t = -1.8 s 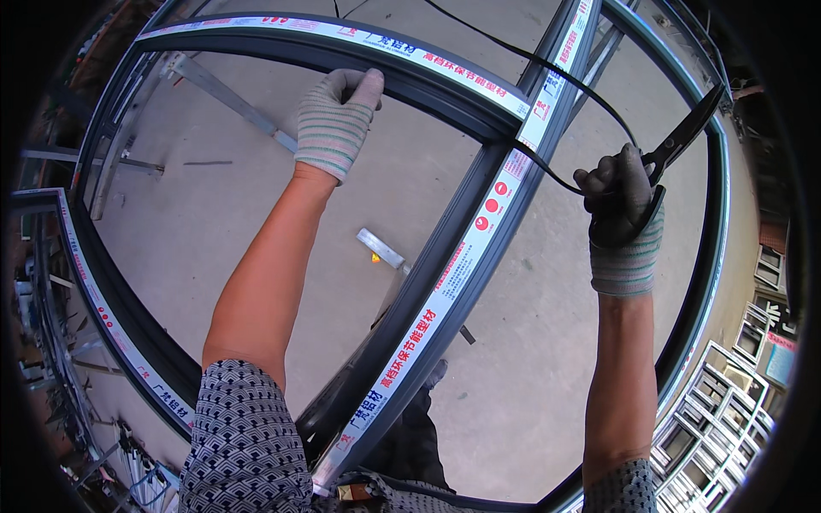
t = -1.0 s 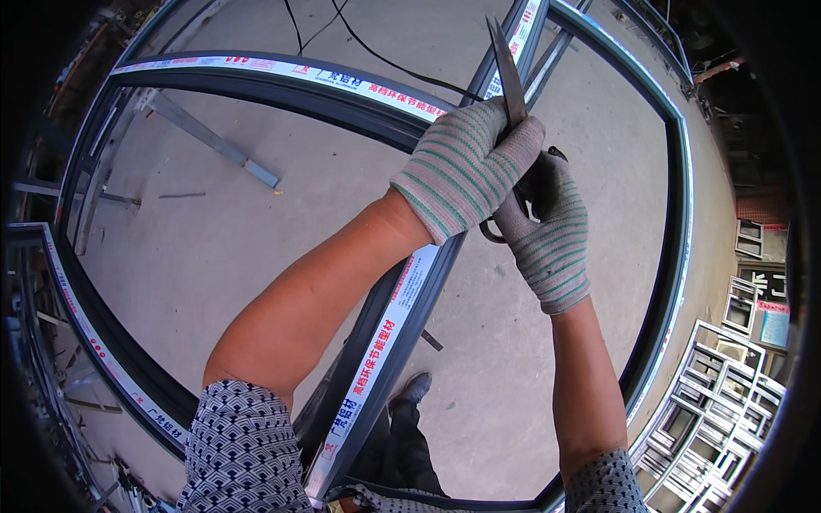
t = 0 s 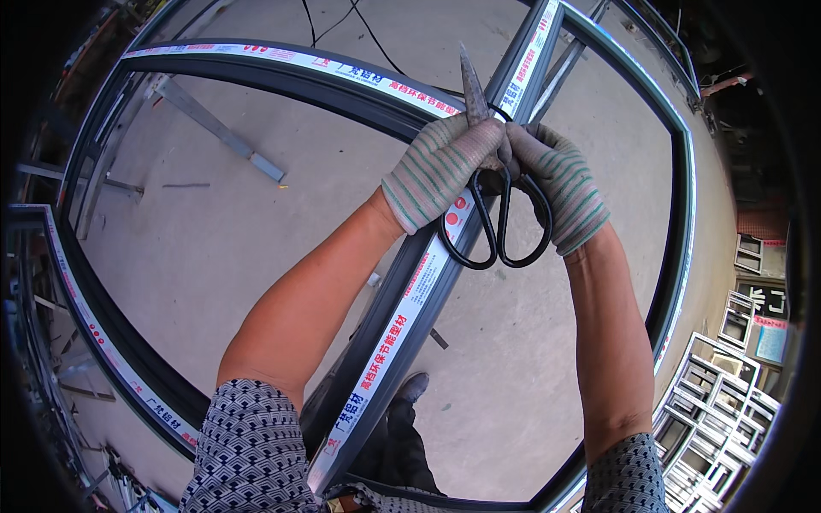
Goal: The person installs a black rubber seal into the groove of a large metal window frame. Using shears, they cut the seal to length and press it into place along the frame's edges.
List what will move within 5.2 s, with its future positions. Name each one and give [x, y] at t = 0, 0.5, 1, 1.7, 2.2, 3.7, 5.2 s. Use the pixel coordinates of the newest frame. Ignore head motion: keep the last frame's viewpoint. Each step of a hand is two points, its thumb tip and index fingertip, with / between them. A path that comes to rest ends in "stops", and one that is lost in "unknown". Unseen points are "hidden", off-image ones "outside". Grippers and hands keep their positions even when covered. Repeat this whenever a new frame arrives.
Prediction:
large black-handled metal shears: [491, 151] [426, 119] [410, 115] [395, 118] [360, 163] [379, 204] [404, 217]
long black rubber seal strip: [500, 113] [513, 105] [497, 85] [484, 77] [522, 60] [496, 97] [500, 99]
left hand: [491, 119]/[502, 154] [422, 87]/[441, 113] [383, 135]/[426, 123] [392, 145]/[450, 135] [373, 208]/[386, 193] [380, 243]/[387, 252] [403, 245]/[392, 252]
right hand: [511, 124]/[508, 137] [512, 128]/[508, 129] [505, 115]/[485, 127] [492, 119]/[474, 129] [526, 91]/[528, 84] [483, 133]/[494, 135] [484, 143]/[497, 128]

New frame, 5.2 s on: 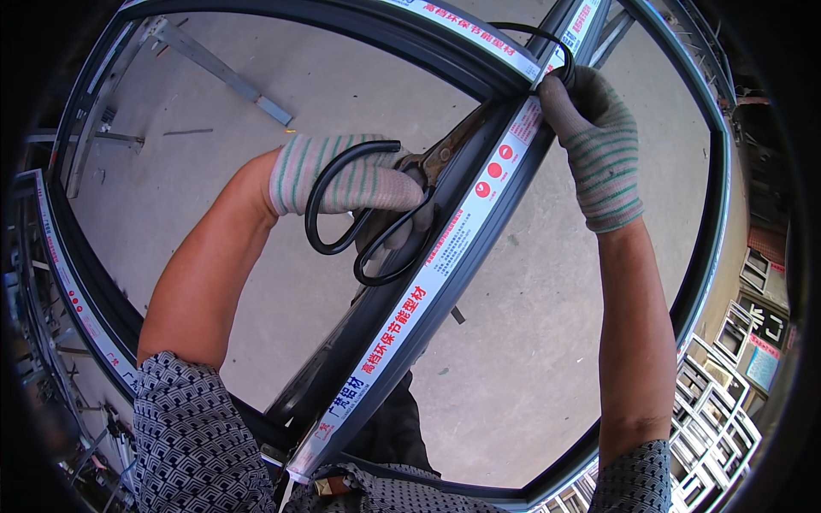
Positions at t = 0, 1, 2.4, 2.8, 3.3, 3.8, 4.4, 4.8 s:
large black-handled metal shears: [431, 163] [433, 161] [430, 162] [403, 117] [490, 11] [552, 10] [512, 16] [516, 49]
long black rubber seal strip: [559, 42] [561, 44] [558, 43] [590, 49] [550, 62] [595, 54] [572, 54] [559, 78]
left hand: [428, 198]/[411, 205] [435, 195]/[417, 206] [433, 191]/[413, 220] [401, 144]/[389, 184] [523, 49]/[524, 72] [460, 72]/[452, 115] [487, 95]/[480, 107] [474, 91]/[462, 113]
right hand: [540, 86]/[549, 76] [543, 87]/[550, 83] [543, 88]/[550, 80] [591, 88]/[576, 78] [538, 90]/[526, 102] [615, 83]/[582, 94] [597, 71]/[562, 88] [585, 97]/[560, 114]

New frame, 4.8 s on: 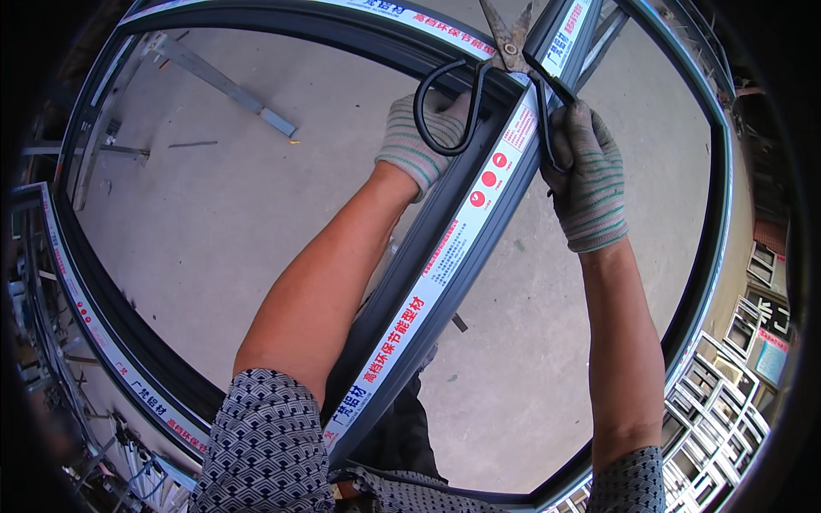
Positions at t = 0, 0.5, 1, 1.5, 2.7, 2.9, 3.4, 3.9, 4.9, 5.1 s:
large black-handled metal shears: [509, 55] [508, 54] [508, 54] [509, 54] [513, 57] [512, 56] [505, 56] [519, 70] [539, 349] [502, 379]
long black rubber seal strip: [554, 82] [551, 79] [552, 79] [553, 80] [556, 81] [556, 86] [550, 84] [574, 109] [547, 210] [525, 264]
left hand: [471, 99]/[461, 122] [462, 92]/[460, 113] [456, 87]/[453, 108] [466, 92]/[461, 113] [355, 43]/[353, 55] [290, 26]/[290, 37] [221, 32]/[241, 37] [443, 63]/[465, 124] [528, 341]/[541, 337] [492, 372]/[511, 363]
right hand: [581, 100]/[557, 118] [578, 97]/[553, 119] [580, 100]/[553, 120] [579, 98]/[554, 118] [580, 98]/[557, 117] [580, 98]/[558, 118] [577, 100]/[552, 120] [610, 140]/[567, 156] [572, 381]/[538, 386] [541, 410]/[508, 415]

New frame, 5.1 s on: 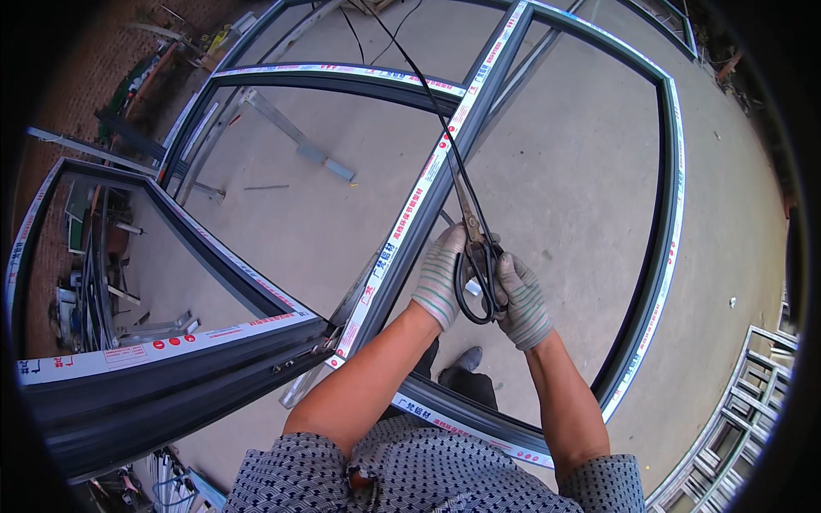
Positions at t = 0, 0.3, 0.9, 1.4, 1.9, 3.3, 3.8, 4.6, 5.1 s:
large black-handled metal shears: [473, 231] [458, 272] [452, 323] [484, 359] [499, 362] [451, 372] [449, 378] [463, 382] [439, 399]
long black rubber seal strip: [455, 154] [423, 176] [413, 235] [418, 258] [439, 280] [389, 283] [357, 278] [339, 309] [345, 345]
left hand: [463, 222]/[481, 228] [455, 254]/[471, 258] [433, 287]/[452, 298] [443, 319]/[457, 317] [462, 341]/[477, 334] [395, 341]/[393, 320] [400, 384]/[406, 368] [376, 392]/[378, 379] [384, 426]/[389, 413]
right hand: [508, 254]/[491, 270] [478, 291]/[467, 301] [461, 356]/[459, 339] [457, 386]/[456, 376] [457, 386]/[471, 374] [419, 400]/[422, 403] [416, 406]/[419, 402] [421, 393]/[425, 373] [404, 410]/[411, 401]

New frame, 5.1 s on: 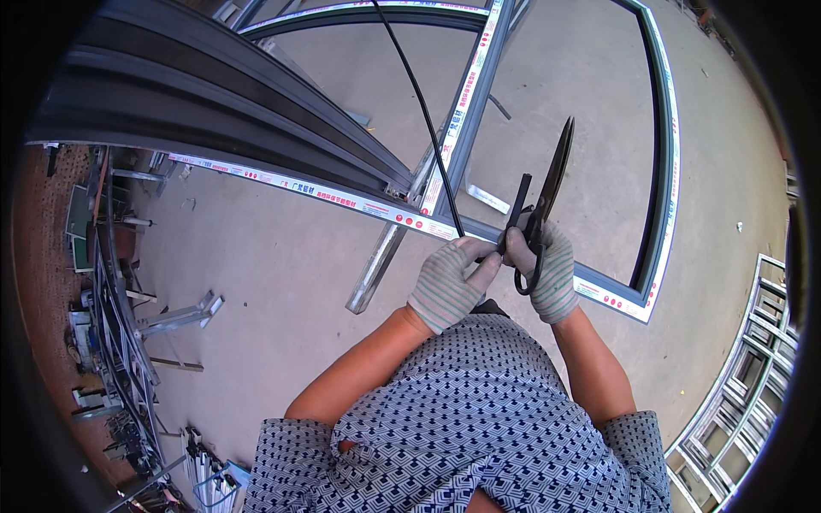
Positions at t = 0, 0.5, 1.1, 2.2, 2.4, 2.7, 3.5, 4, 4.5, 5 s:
large black-handled metal shears: [540, 213] [541, 206] [480, 118] [556, 102] [536, 116] [553, 130] [565, 232] [558, 237] [553, 239] [550, 241]
long black rubber seal strip: [444, 180] [453, 177] [422, 189] [318, 83] [295, 82] [309, 87] [385, 86] [413, 76] [402, 74] [398, 77]
left hand: [492, 261]/[492, 249] [342, 209]/[350, 203] [354, 119]/[368, 115] [337, 117]/[345, 121] [302, 104]/[310, 107] [305, 91]/[314, 93] [453, 85]/[454, 90] [490, 71]/[491, 78] stops
right hand: [511, 232]/[512, 229] [510, 222]/[513, 221] [445, 127]/[454, 127] [513, 184]/[526, 177] [509, 200]/[524, 196] [529, 209]/[543, 200] [546, 233]/[558, 234] [537, 243]/[555, 240] [532, 248]/[550, 241] [531, 245]/[549, 243]

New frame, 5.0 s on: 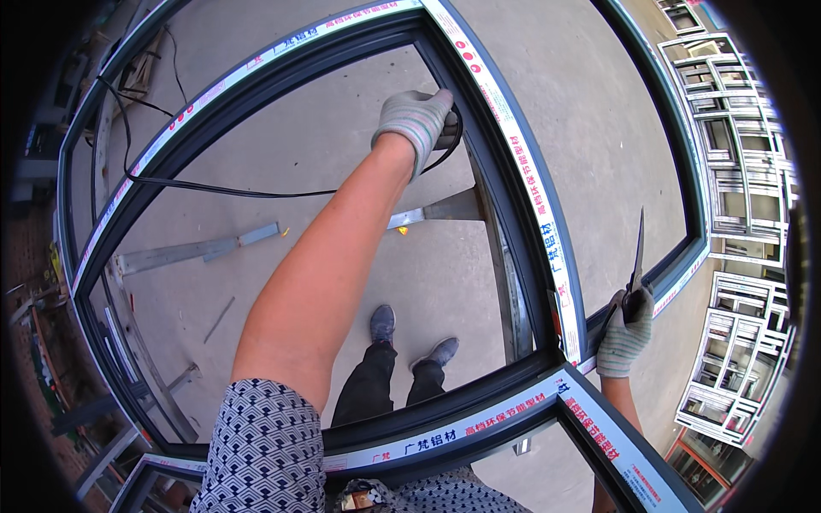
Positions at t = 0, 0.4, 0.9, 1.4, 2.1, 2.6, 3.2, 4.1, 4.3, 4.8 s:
long black rubber seal strip: [314, 194] [316, 193] [326, 176] [324, 176] [317, 178] [311, 179] [332, 176] [329, 171] [329, 166] [321, 177]
left hand: [451, 94]/[447, 105] [446, 95]/[446, 108] [441, 83]/[440, 97] [433, 71]/[436, 86] [423, 53]/[428, 73] [418, 44]/[424, 68] [431, 68]/[419, 81] [420, 51]/[412, 66] [419, 51]/[410, 65] [435, 73]/[420, 86]

